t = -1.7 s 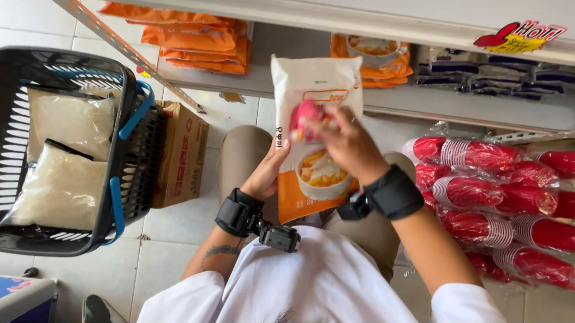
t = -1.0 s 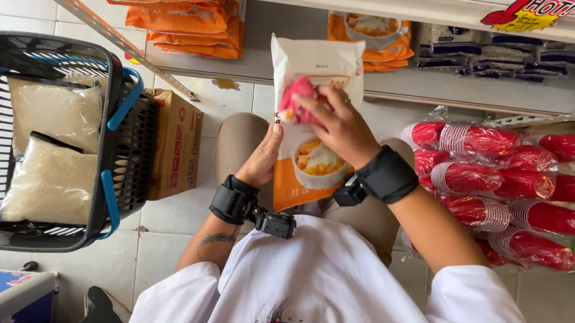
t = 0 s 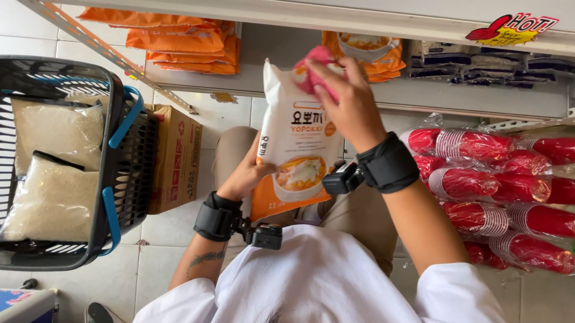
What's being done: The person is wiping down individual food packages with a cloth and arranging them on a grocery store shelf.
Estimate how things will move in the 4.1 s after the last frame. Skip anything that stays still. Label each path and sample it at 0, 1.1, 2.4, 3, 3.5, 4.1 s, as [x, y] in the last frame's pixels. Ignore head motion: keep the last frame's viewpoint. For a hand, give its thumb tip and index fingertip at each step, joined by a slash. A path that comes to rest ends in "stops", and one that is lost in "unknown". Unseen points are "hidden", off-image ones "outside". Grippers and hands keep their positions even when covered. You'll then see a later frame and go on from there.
pink cloth: [317, 72] [325, 136] [335, 82] [314, 118] [295, 151] [257, 121]
white and orange Yopokki packet: [299, 139] [258, 122] [288, 143] [294, 137] [276, 141] [279, 143]
left hand: [275, 172]/[274, 126] [232, 147]/[237, 129] [249, 145]/[266, 137] [275, 152]/[234, 120] [265, 154]/[285, 142] [279, 175]/[279, 133]
right hand: [319, 89]/[313, 59] [334, 155]/[325, 142] [340, 106]/[338, 72] [331, 173]/[332, 134] [306, 174]/[299, 139] [273, 147]/[252, 108]

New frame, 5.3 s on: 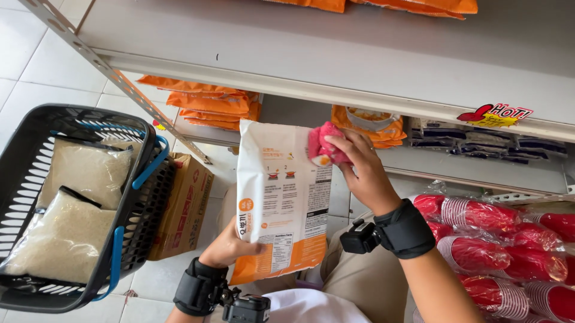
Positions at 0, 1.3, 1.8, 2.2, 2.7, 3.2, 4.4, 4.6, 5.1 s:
pink cloth: [326, 145] [290, 186] [430, 125] [563, 46] [552, 54] stops
white and orange Yopokki packet: [283, 199] [272, 199] [261, 183] [317, 165] [566, 88] [526, 52] outside outside outside
left hand: [264, 249]/[272, 216] [268, 242]/[270, 210] [244, 277]/[244, 231] unknown
right hand: [338, 161]/[328, 136] [309, 192]/[282, 183] [429, 155]/[448, 138] [557, 79]/outside [361, 199]/[485, 162] [456, 153]/[494, 109] outside outside outside

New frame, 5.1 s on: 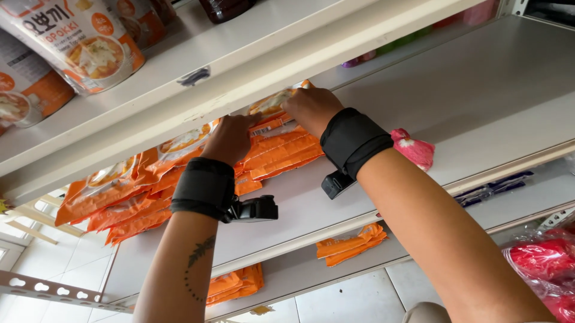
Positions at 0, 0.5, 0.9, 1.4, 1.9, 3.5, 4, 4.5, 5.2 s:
pink cloth: [414, 150] [414, 150] [414, 150] [414, 150] [414, 150] [417, 140] outside outside [316, 279]
white and orange Yopokki packet: [272, 106] [280, 109] [279, 109] [285, 115] [285, 115] hidden hidden hidden hidden
white and orange Yopokki packet: [350, 239] [350, 239] [350, 239] [350, 239] [356, 249] outside outside outside outside
left hand: [246, 134]/[262, 115] [268, 154]/[270, 142] [282, 163]/[271, 117] [296, 192]/[290, 180] [328, 254]/[326, 247] outside outside outside outside
right hand: [297, 111]/[296, 112] [305, 134]/[305, 134] [311, 140]/[292, 109] [325, 194]/[316, 179] [374, 229]/[372, 222] [435, 145]/[431, 130] outside outside [328, 293]/[305, 278]

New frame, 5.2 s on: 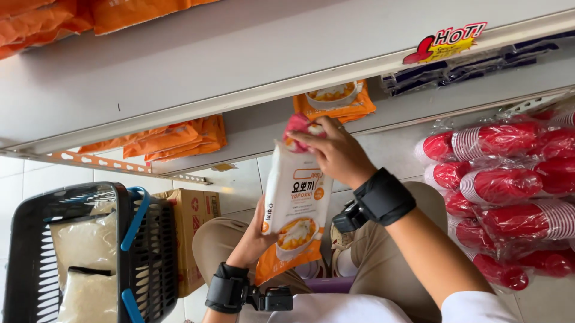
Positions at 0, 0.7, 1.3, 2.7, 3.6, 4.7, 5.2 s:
pink cloth: [303, 133] [314, 138] [278, 222] [289, 159] [319, 178] [278, 132] [323, 159]
white and orange Yopokki packet: [296, 206] [274, 188] [251, 174] [288, 189] [294, 188] [298, 207] [279, 197]
left hand: [277, 238]/[271, 191] [262, 225]/[250, 186] [248, 199]/[235, 181] [272, 219]/[255, 181] [292, 200]/[287, 172] [291, 245]/[300, 214] [261, 228]/[271, 204]
right hand: [310, 149]/[289, 131] [323, 156]/[310, 132] [299, 218]/[278, 230] [300, 181]/[279, 164] [332, 200]/[314, 164] [300, 145]/[281, 109] [330, 173]/[319, 137]

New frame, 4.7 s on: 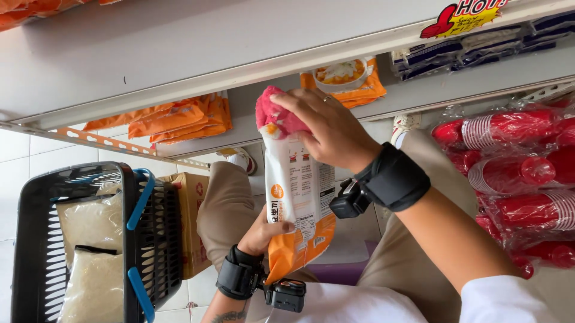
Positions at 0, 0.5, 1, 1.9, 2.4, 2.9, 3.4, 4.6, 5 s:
pink cloth: [278, 113] [325, 144] [312, 196] [271, 174] [308, 123] [321, 177] outside outside outside
white and orange Yopokki packet: [298, 193] [279, 183] [253, 167] [280, 178] [298, 184] [283, 176] [294, 184] [327, 208] [304, 153]
left hand: [290, 229]/[300, 200] [261, 212]/[271, 190] [243, 187]/[256, 168] [247, 185]/[286, 174] [257, 189]/[286, 178] [247, 182]/[277, 172] [264, 188]/[292, 182] [300, 207]/[267, 159] [236, 168]/[205, 87]
right hand: [300, 128]/[281, 89] [332, 159]/[320, 122] [327, 208]/[305, 198] [287, 185]/[261, 171] [318, 146]/[296, 121] [334, 192]/[311, 176] [491, 0]/outside [367, 235]/[381, 166] [392, 233]/[411, 124]

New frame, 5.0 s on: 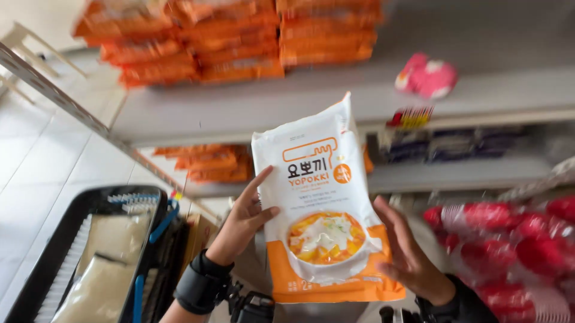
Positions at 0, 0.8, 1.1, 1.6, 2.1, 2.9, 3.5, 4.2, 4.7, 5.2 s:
white and orange Yopokki packet: [321, 206] [320, 65] [321, 60] [319, 51] [326, 37] [323, 38] [320, 49] hidden hidden hidden
white and orange Yopokki packet: [348, 186] [348, 186] [348, 186] [348, 186] [348, 186] [348, 186] [348, 186] [361, 191] [359, 223] [361, 226]
left hand: [279, 212]/[270, 167] [268, 71]/[271, 51] [288, 101]/[290, 68] [293, 87]/[299, 58] [294, 61]/[302, 38] [320, 51]/[310, 25] [309, 61]/[305, 38] [330, 205]/[330, 197] [325, 229]/[324, 228] [332, 233]/[334, 228]
right hand: [376, 260]/[386, 197] [349, 87]/[361, 65] [349, 67]/[359, 49] [360, 76]/[346, 54] [353, 45]/[350, 34] [341, 66]/[342, 17] [339, 71]/[330, 41] [381, 208]/[380, 194] [386, 220]/[390, 221] [386, 225]/[390, 219]

